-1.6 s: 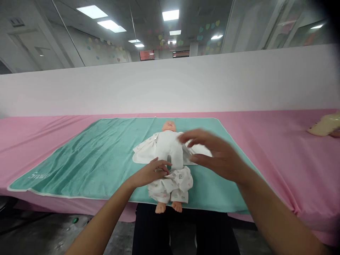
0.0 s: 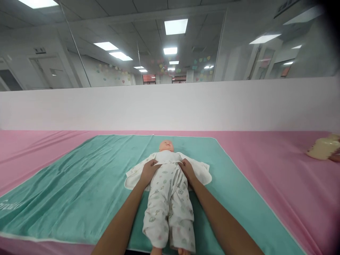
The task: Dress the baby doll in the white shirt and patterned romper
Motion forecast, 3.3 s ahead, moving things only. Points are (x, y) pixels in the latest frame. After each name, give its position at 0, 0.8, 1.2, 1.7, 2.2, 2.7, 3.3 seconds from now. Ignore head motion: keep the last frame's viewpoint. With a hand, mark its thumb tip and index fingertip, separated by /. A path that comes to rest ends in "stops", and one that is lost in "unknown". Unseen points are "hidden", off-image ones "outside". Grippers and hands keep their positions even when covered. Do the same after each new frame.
left hand: (160, 164)/(158, 166) (158, 159)/(155, 163) (155, 173)/(155, 177) (157, 176)/(157, 173) (159, 173)/(156, 171) (155, 167)/(155, 163) (154, 155)/(153, 159)
right hand: (180, 161)/(183, 165) (174, 157)/(179, 162) (180, 166)/(183, 172) (182, 168)/(182, 170) (180, 169)/(182, 166) (182, 165)/(179, 162) (175, 154)/(177, 159)

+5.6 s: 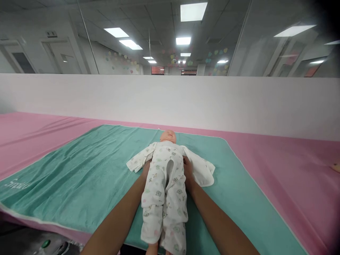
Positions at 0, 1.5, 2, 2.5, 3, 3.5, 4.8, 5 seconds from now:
baby doll: (167, 164) (168, 169) (171, 171) (173, 172) stops
white baby shirt: (186, 156) (186, 158) (187, 160) (188, 162) (172, 166) (173, 165) (171, 170) (171, 173)
patterned romper pants: (165, 193) (167, 195) (172, 194) (177, 193) (179, 222) stops
right hand: (179, 160)/(178, 158) (186, 175)/(181, 171) unknown

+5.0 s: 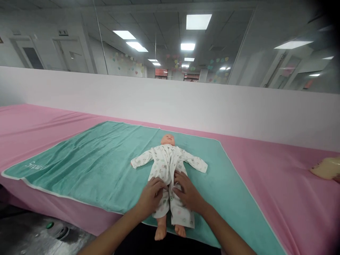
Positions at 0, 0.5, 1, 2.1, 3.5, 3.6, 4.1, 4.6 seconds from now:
baby doll: (168, 164) (168, 164) (168, 164) (168, 164) (168, 165) (169, 165) (174, 161) (174, 161)
white baby shirt: (168, 160) (168, 162) (168, 161) (166, 165) (169, 162) (170, 161) (177, 155) (178, 155)
patterned romper pants: (174, 203) (174, 203) (174, 203) (166, 208) (167, 211) (167, 211) (171, 201) (171, 194)
left hand: (161, 189)/(166, 189) (142, 160)/(143, 153) (146, 187)/(147, 183) (138, 246)/(144, 246) (158, 159)/(155, 159) (161, 156)/(157, 155) (168, 150)/(165, 150) (177, 143)/(176, 142)
right hand: (176, 187)/(174, 185) (175, 151)/(175, 149) (195, 166)/(195, 169) (169, 247)/(163, 248) (184, 164)/(181, 164) (182, 160)/(179, 159) (188, 157)/(186, 153) (192, 152)/(189, 153)

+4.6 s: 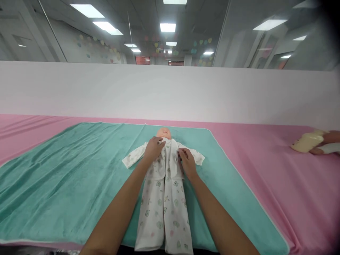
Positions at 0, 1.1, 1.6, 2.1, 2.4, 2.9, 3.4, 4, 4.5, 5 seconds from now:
left hand: (165, 142)/(163, 140) (165, 138)/(165, 139) (164, 137)/(163, 139) (165, 138)/(163, 141) (163, 139)/(163, 139) (163, 140)/(161, 139) (164, 147)/(164, 148) stops
right hand: (182, 150)/(180, 150) (169, 138)/(169, 140) (168, 139)/(167, 140) (164, 141)/(162, 142) (166, 140)/(165, 140) (165, 142)/(164, 139) (167, 148)/(170, 150) (169, 146)/(168, 148) stops

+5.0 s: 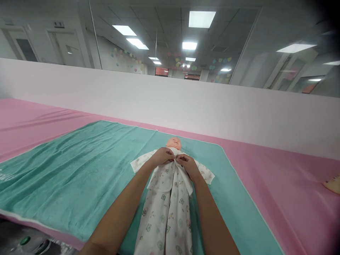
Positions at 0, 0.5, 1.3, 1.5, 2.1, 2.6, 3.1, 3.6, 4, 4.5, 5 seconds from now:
left hand: (177, 157)/(173, 159) (173, 158)/(171, 155) (175, 159)/(175, 157) (175, 159)/(175, 157) (174, 174)/(174, 176) (174, 168)/(175, 170) (175, 168)/(174, 171) (176, 170)/(173, 170) (172, 171)/(171, 168) stops
right hand: (178, 159)/(177, 159) (176, 160)/(177, 157) (176, 158)/(175, 159) (176, 157)/(177, 161) (181, 171)/(179, 172) (179, 173)/(177, 170) (178, 173)/(177, 172) (176, 177)/(173, 176) (180, 173)/(179, 170) (176, 175)/(176, 171) (176, 174)/(175, 173)

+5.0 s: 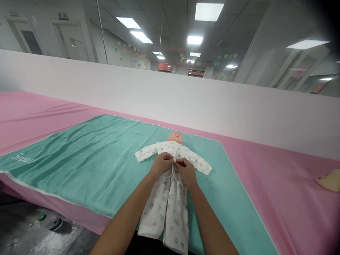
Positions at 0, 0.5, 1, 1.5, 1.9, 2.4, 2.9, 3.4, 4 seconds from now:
white baby shirt: (174, 153) (173, 153) (173, 153) (173, 153) (173, 153) (173, 160) stops
left hand: (173, 161)/(173, 159) (172, 161)/(175, 158) (172, 161)/(175, 162) (173, 160)/(173, 162) (174, 160)/(173, 163) (138, 155)/(138, 152) (132, 145)/(131, 143) (133, 150)/(134, 146) (152, 163)/(147, 171)
right hand: (176, 162)/(176, 162) (177, 162)/(176, 162) (176, 162)/(176, 163) (176, 163)/(175, 163) (176, 163)/(176, 162) (210, 167)/(212, 165) (215, 162)/(214, 161) (212, 164)/(212, 161) (195, 176)/(198, 187)

